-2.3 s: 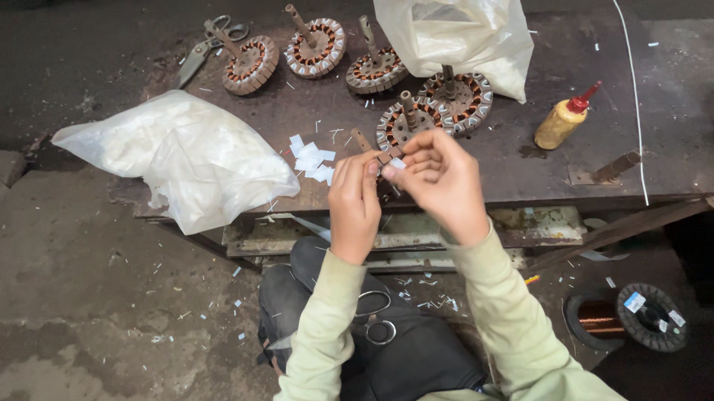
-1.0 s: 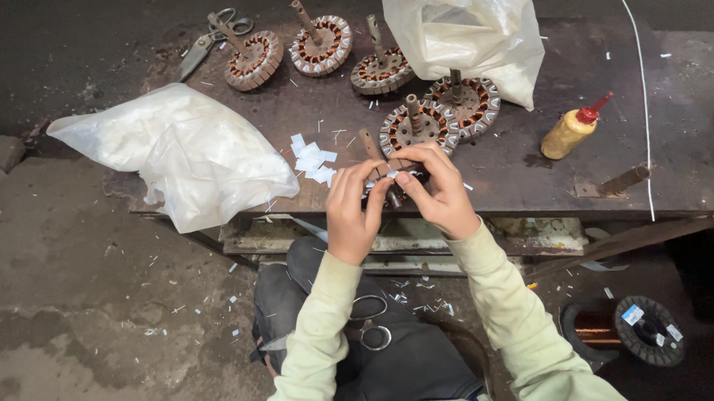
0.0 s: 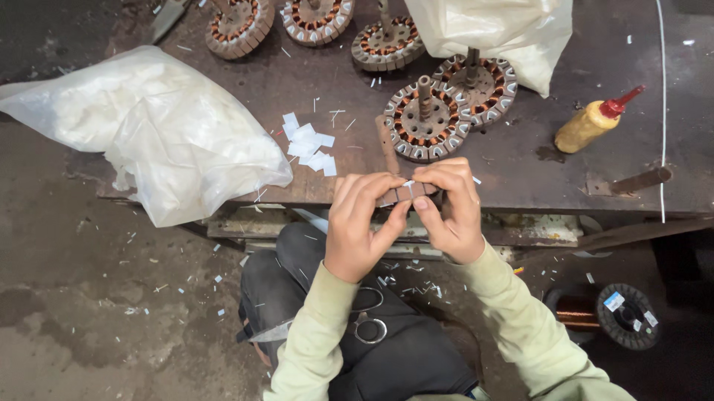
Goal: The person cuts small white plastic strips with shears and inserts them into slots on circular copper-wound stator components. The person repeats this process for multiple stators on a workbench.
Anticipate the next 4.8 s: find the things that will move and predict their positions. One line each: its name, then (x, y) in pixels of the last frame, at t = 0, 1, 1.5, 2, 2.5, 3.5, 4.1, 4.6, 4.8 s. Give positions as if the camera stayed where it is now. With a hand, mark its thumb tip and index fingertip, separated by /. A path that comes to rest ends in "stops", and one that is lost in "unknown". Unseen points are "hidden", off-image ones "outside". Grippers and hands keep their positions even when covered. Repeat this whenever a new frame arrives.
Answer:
copper-wound stator with shaft: (404, 196) (379, 171) (381, 179) (381, 173) (362, 191) stops
large metal shears: (348, 320) (348, 320) (348, 320) (348, 320) (348, 320) (328, 334) (323, 325) outside outside
small white plastic strip: hidden hidden hidden hidden (285, 215) (233, 345) outside outside outside
left hand: (406, 204)/(394, 179) (342, 135)/(346, 124) (306, 151)/(301, 144) (274, 134)/(274, 127) (273, 222)/(273, 206) (227, 358)/(218, 339) outside outside outside
right hand: (418, 197)/(423, 175) (380, 140)/(379, 119) (372, 182)/(391, 129) (374, 194)/(389, 143) (360, 360)/(347, 342) (376, 354)/(367, 331) (359, 369)/(374, 353) outside outside

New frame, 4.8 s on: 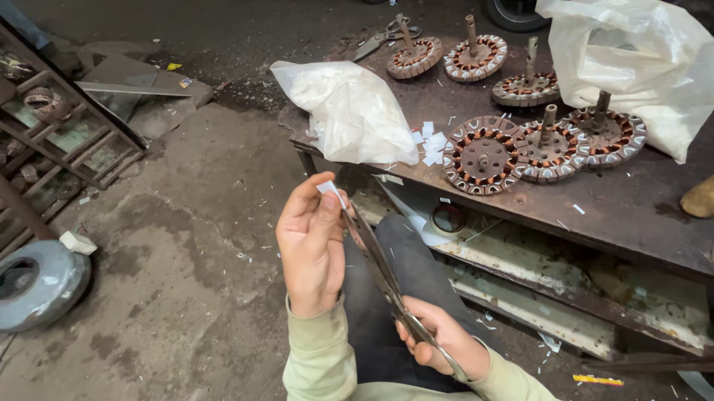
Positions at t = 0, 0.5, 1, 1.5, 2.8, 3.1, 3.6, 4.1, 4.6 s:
large metal shears: (392, 295) (409, 293) (409, 299) (410, 297) (436, 266) (435, 254) (436, 251) (422, 263) (419, 259)
small white plastic strip: (329, 189) (367, 209) (339, 206) (366, 224) hidden (399, 263) (393, 262) (387, 262) hidden
left hand: (332, 199)/(331, 176) (368, 218)/(364, 188) (339, 209)/(340, 187) (362, 221)/(353, 210) (389, 253)/(378, 239) (389, 258)/(375, 246) (361, 262)/(362, 242) (379, 260)/(364, 240) (363, 257)/(351, 240)
right hand: (422, 349)/(389, 314) (403, 346)/(423, 337) (433, 360)/(411, 336) (413, 360)/(423, 337) (425, 351)/(454, 290) (438, 358)/(448, 266) (442, 329)/(469, 277) (433, 362)/(443, 284) (425, 346)/(450, 287)

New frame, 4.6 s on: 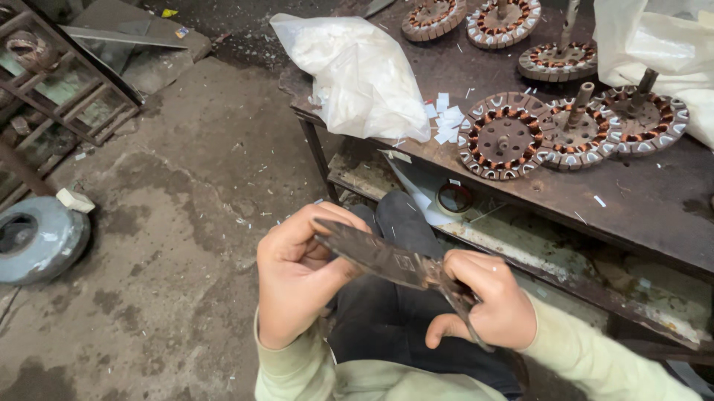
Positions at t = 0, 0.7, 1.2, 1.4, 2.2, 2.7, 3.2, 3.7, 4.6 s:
large metal shears: (428, 274) (419, 281) (420, 261) (418, 275) (406, 282) (401, 285) (405, 288) (399, 293) (413, 232)
small white plastic strip: hidden hidden (344, 213) (352, 211) (325, 185) (338, 184) (366, 198) (343, 186) (358, 183)
left hand: (363, 258)/(350, 240) (359, 265)/(331, 229) (333, 210)/(339, 199) (344, 210)/(331, 191) (340, 189)/(328, 176) (337, 188)/(328, 172) (362, 199)/(353, 177) (332, 183)/(324, 165) (351, 184)/(347, 172)
right hand: (425, 350)/(457, 288) (415, 357)/(439, 292) (429, 316)/(422, 308) (421, 313)/(407, 299) (412, 329)/(409, 319) (407, 329)/(402, 321) (415, 343)/(410, 319) (398, 348)/(419, 338) (398, 293)/(428, 255)

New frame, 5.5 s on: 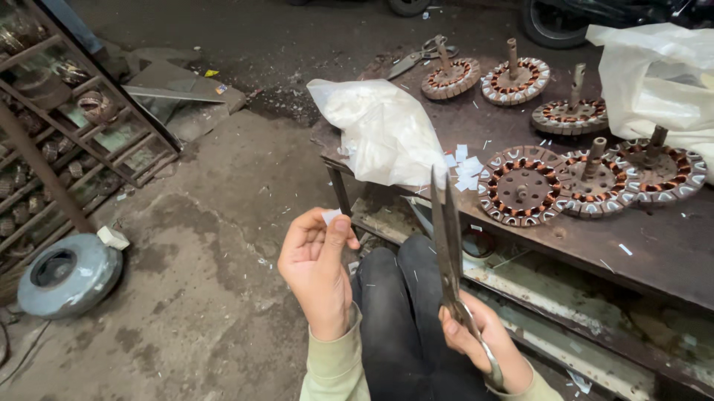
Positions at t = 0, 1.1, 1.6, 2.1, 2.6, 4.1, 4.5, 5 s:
large metal shears: (451, 287) (418, 328) (428, 319) (426, 326) (428, 293) (424, 291) (419, 293) (424, 296)
small white plastic strip: (332, 217) (360, 240) (396, 259) (401, 261) (366, 245) (379, 268) (381, 259) (372, 270)
left hand: (344, 219)/(333, 207) (351, 237)/(346, 220) (391, 261)/(377, 245) (396, 265)/(384, 249) (372, 250)/(363, 228) (385, 277)/(379, 260) (375, 269)/(368, 250) (379, 278)/(372, 258)
right hand: (445, 322)/(444, 320) (435, 387)/(429, 364) (431, 400)/(434, 354) (434, 382)/(430, 358) (429, 372)/(447, 318) (421, 320)/(450, 324) (405, 339)/(430, 321) (426, 330)/(450, 329)

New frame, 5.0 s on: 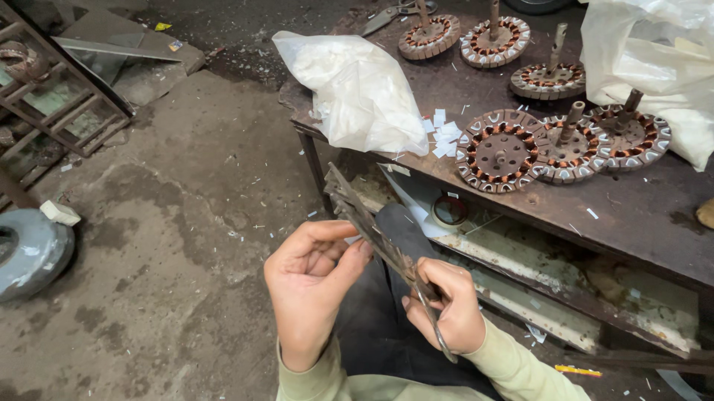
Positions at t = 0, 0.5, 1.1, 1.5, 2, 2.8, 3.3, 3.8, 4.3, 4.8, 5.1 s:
copper-wound stator with shaft: (501, 151) (501, 151) (501, 151) (501, 151) (501, 151) (511, 158) (523, 154) (533, 151) (533, 176) (520, 147) (524, 145)
large metal shears: (404, 265) (384, 270) (405, 289) stops
small white plastic strip: (354, 239) (294, 231) (446, 221) (469, 231) (473, 223) (541, 113) (533, 145) (546, 146) (545, 169) (532, 125) hidden
left hand: (361, 248)/(353, 227) (300, 234)/(284, 222) (436, 233)/(436, 219) (460, 234)/(460, 230) (469, 224)/(454, 222) (518, 104)/(523, 116) (528, 129)/(534, 131) (534, 152)/(534, 131) (531, 181)/(536, 158) (515, 128)/(515, 115) (460, 123)/(462, 116)
right hand: (408, 298)/(432, 297) (396, 301)/(419, 285) (461, 233)/(462, 221) (477, 235)/(472, 219) (480, 225)/(476, 211) (540, 115)/(546, 116) (543, 143)/(552, 145) (553, 152)/(571, 130) (546, 179)/(566, 166) (541, 130)/(551, 115) (539, 137)/(560, 110)

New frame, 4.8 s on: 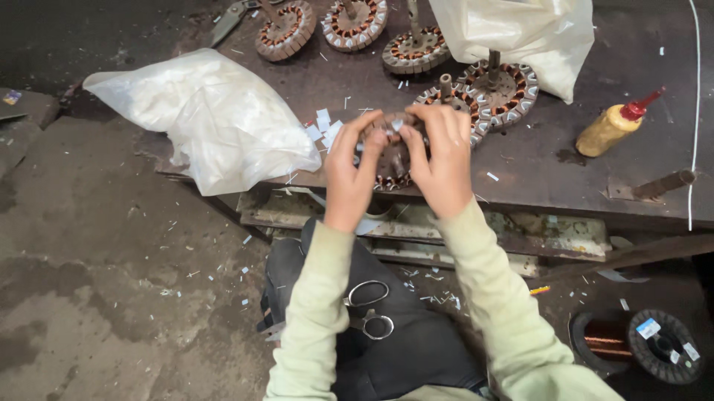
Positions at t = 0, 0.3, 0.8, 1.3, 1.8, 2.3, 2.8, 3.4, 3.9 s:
copper-wound stator with shaft: (393, 153) (396, 149) (387, 155) (377, 168) stops
large metal shears: (348, 315) (348, 315) (348, 315) (348, 315) (331, 323) (319, 297) (297, 309) (308, 310) (329, 297)
small white plastic strip: hidden hidden hidden (311, 130) (305, 145) (201, 280) (238, 310) (246, 309) (224, 311)
left hand: (380, 136)/(377, 119) (332, 136)/(332, 127) (332, 139)/(332, 130) (322, 138)/(305, 115) (308, 153)/(305, 139) (204, 287)/(193, 265) (225, 328)/(211, 308) (238, 327)/(223, 314) (238, 317)/(210, 295)
right hand: (407, 128)/(410, 111) (409, 134)/(417, 102) (404, 170)/(412, 125) (375, 283)/(370, 258) (389, 329)/(366, 312) (358, 323)/(366, 320) outside/(307, 319) (309, 345)/(343, 336) (327, 340)/(339, 337)

